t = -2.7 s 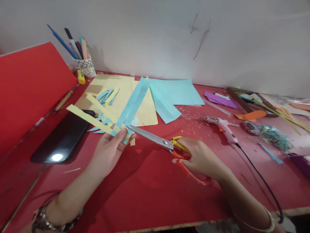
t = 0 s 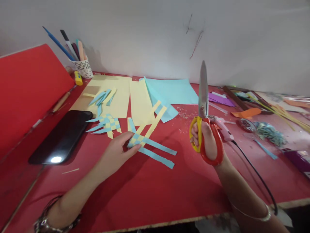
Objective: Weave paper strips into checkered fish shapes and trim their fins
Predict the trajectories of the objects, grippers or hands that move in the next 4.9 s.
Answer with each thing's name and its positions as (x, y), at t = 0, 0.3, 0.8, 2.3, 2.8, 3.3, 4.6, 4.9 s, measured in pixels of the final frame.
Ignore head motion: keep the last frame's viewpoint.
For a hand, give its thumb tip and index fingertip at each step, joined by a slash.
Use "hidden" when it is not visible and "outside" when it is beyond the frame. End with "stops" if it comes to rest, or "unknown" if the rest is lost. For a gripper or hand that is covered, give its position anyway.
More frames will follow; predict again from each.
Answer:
scissors with red and yellow handles: (203, 115) (204, 115) (206, 123) (193, 128) (197, 124) (189, 135) (177, 147) (174, 145)
woven blue and yellow paper fish: (137, 140) (127, 133) (143, 139) (164, 144) (155, 135) (132, 115) (124, 111) (122, 109)
left hand: (142, 145)/(136, 146) (133, 134)/(129, 131) (147, 142)/(141, 142) (160, 144)/(160, 148) (148, 135)/(146, 141) (124, 120)/(123, 122) (117, 118)/(114, 118) (116, 118)/(113, 117)
right hand: (201, 122)/(196, 135) (198, 124)/(192, 131) (181, 141)/(189, 140) (168, 147)/(178, 145) (176, 139)/(182, 144) (181, 148)/(198, 147) (174, 158)/(193, 155) (171, 167)/(182, 153)

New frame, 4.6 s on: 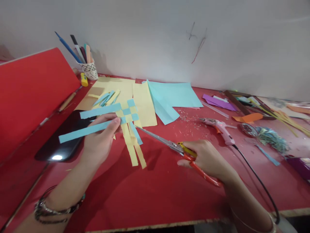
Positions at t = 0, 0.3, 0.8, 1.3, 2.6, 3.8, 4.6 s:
scissors with red and yellow handles: (177, 148) (174, 146) (173, 151) (171, 153) (189, 131) hidden (177, 145)
woven blue and yellow paper fish: (127, 112) (126, 110) (126, 109) (129, 110) (159, 141) (144, 122) (128, 113)
left hand: (121, 118)/(118, 118) (120, 118)/(117, 117) (119, 118)/(118, 117) (121, 119)/(118, 119) (153, 151)/(159, 148) (141, 129)/(141, 144) (126, 123)/(127, 140)
right hand: (175, 160)/(193, 157) (171, 168)/(182, 155) (170, 174)/(185, 159) (168, 174)/(182, 162) (180, 149)/(180, 154) unknown

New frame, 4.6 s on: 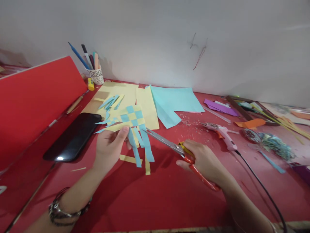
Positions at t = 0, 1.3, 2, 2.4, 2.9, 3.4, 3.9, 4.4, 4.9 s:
woven blue and yellow paper fish: (133, 117) (136, 118) (131, 113) (133, 113) (136, 112) (135, 111) (137, 112) (133, 111) (133, 111)
left hand: (130, 126)/(131, 143) (130, 126)/(131, 143) (122, 122)/(127, 130) (123, 123)/(128, 130) (122, 122)/(129, 121) (123, 122)/(131, 123) (125, 123)/(131, 129) (121, 121)/(129, 124) (120, 121)/(128, 124)
right hand: (175, 160)/(189, 158) (176, 162)/(192, 162) (176, 161)/(194, 161) (175, 168)/(184, 158) (176, 170)/(189, 162) (177, 169)/(190, 161) (176, 169)/(189, 162) (177, 165)/(189, 160) (178, 166)/(190, 161)

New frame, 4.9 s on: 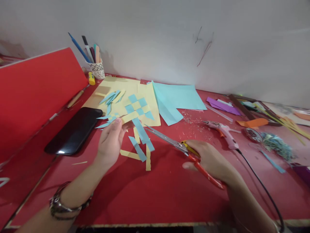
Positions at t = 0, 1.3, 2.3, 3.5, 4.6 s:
scissors with red and yellow handles: (183, 148) (180, 150) (181, 151) (181, 151) (179, 142)
woven blue and yellow paper fish: (136, 106) (142, 109) (144, 110) (144, 111) (137, 106)
left hand: (122, 116)/(131, 120) (129, 119)/(143, 121) (132, 119)/(142, 122) (131, 119)/(145, 122) (125, 115)/(126, 127)
right hand: (179, 163)/(191, 158) (179, 166)/(191, 160) (178, 164)/(190, 161) (179, 164)/(194, 161) (179, 151)/(190, 154)

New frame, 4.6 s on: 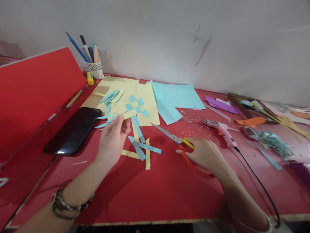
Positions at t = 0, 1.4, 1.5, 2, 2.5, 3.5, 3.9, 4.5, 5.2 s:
woven blue and yellow paper fish: (135, 106) (179, 135) (182, 132) (178, 135) (176, 136) (174, 139) (175, 139) (176, 138) (178, 137)
yellow paper strip offcut: (130, 154) hidden hidden (137, 151) (125, 148) (127, 147) hidden hidden (118, 134)
blue paper strip offcut: (137, 148) (137, 148) (137, 148) (135, 146) (132, 145) (130, 141) hidden hidden hidden
blue paper strip offcut: (140, 134) (140, 134) (140, 134) (133, 125) (134, 141) (132, 139) hidden hidden hidden
short yellow paper strip: (136, 133) (136, 133) (136, 133) (133, 128) (130, 123) hidden hidden hidden hidden
left hand: (124, 115)/(125, 126) (151, 150)/(155, 142) (141, 155)/(146, 131) (135, 151)/(141, 142) (124, 144)/(131, 139) (126, 143)/(123, 146) unknown
right hand: (177, 150)/(189, 152) (182, 137)/(180, 141) (185, 134)/(182, 135) (182, 136)/(181, 139) (180, 138)/(178, 140) (178, 140)/(176, 142) (179, 140)/(177, 142) (179, 139)/(178, 141) (181, 137)/(180, 139)

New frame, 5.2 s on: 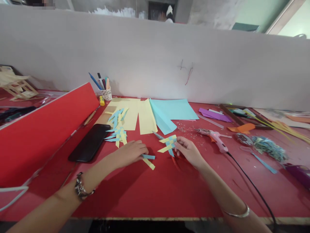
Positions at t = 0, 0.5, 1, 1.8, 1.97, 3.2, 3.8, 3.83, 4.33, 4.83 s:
yellow paper strip with ragged edge: (148, 162) (149, 164) (148, 164) (140, 163) (140, 163) (140, 163) (140, 163) (140, 163) (142, 167) (132, 160)
yellow paper strip offcut: (124, 137) (124, 137) (124, 137) (126, 151) (126, 152) (126, 148) (123, 150) (123, 150) hidden hidden
blue paper strip with slanted end: (148, 157) (148, 161) (148, 160) (127, 146) (126, 146) (124, 145) (117, 150) (116, 150) hidden hidden
left hand: (142, 157)/(144, 158) (142, 156)/(145, 160) (143, 159)/(144, 161) (118, 145)/(125, 147) (124, 146)/(124, 147) (128, 150)/(122, 144) (123, 151)/(120, 150) (123, 151)/(120, 150) (138, 164)/(140, 163) (135, 157)/(131, 162)

